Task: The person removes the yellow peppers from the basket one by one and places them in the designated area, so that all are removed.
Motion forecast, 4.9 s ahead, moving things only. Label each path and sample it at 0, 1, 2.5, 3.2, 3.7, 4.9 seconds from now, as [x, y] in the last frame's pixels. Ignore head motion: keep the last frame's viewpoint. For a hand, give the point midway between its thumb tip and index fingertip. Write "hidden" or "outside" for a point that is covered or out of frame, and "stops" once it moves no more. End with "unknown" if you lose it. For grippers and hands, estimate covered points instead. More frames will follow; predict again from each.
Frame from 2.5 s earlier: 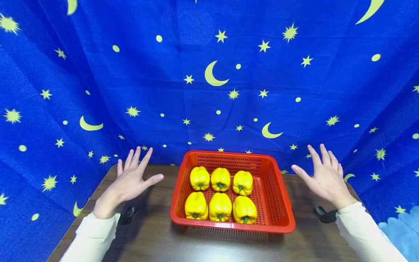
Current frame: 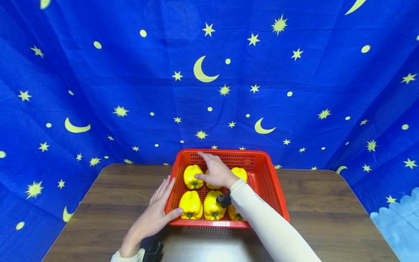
yellow bell pepper: [193, 177] [192, 177] [194, 173] [215, 167] [240, 166] [285, 164]
right hand: [194, 164] [187, 172] [191, 170] [212, 166] [237, 165] [284, 164]

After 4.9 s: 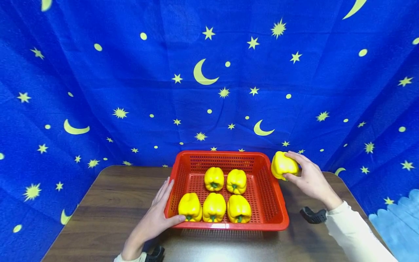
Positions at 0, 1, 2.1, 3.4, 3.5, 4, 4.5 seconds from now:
yellow bell pepper: [284, 166] [289, 175] [286, 182] stops
right hand: [284, 165] [288, 174] [284, 181] [282, 169] [279, 167] [252, 161] [229, 162]

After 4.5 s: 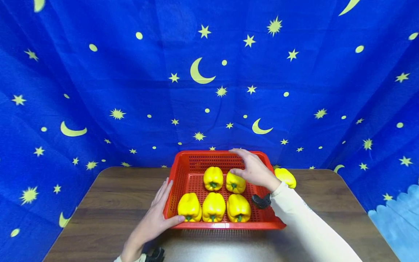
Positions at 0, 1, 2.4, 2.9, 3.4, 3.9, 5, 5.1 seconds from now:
yellow bell pepper: [213, 178] [213, 178] [212, 179] [211, 178] [213, 178] [217, 176] [240, 172] [242, 171]
right hand: [228, 161] [210, 170] [208, 175] [207, 174] [210, 174] [214, 172] [236, 168] [239, 167]

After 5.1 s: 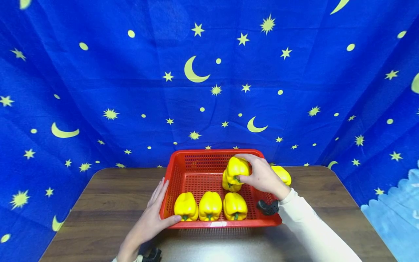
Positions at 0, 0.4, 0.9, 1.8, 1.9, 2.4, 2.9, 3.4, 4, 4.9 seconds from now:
yellow bell pepper: [238, 170] [248, 167] [259, 166] [277, 162] [278, 162] [288, 164] [295, 167] [299, 169] [302, 173] [300, 177]
right hand: [235, 166] [245, 165] [258, 162] [278, 160] [279, 161] [289, 163] [295, 165] [299, 167] [303, 171] [301, 175]

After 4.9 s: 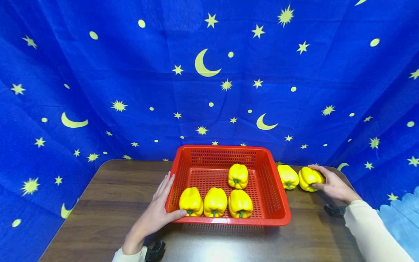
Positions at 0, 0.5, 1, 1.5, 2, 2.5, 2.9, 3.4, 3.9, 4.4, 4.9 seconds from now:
right hand: [309, 176] [308, 176] [306, 177] [310, 177] [308, 168] [289, 158] [270, 153] [251, 154] [240, 158] [233, 170] [234, 172]

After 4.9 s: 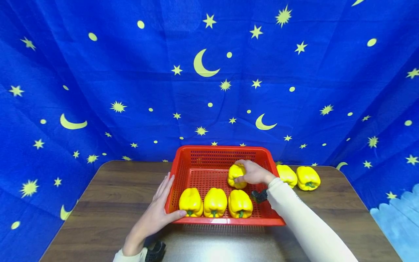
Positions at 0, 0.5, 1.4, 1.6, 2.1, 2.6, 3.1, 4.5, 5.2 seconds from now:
yellow bell pepper: [237, 176] [237, 174] [249, 169] [255, 168] [272, 166] [288, 168] [300, 170] [328, 172] [333, 172]
right hand: [233, 172] [234, 171] [247, 165] [253, 164] [271, 164] [288, 167] [300, 170] [327, 170] [333, 170]

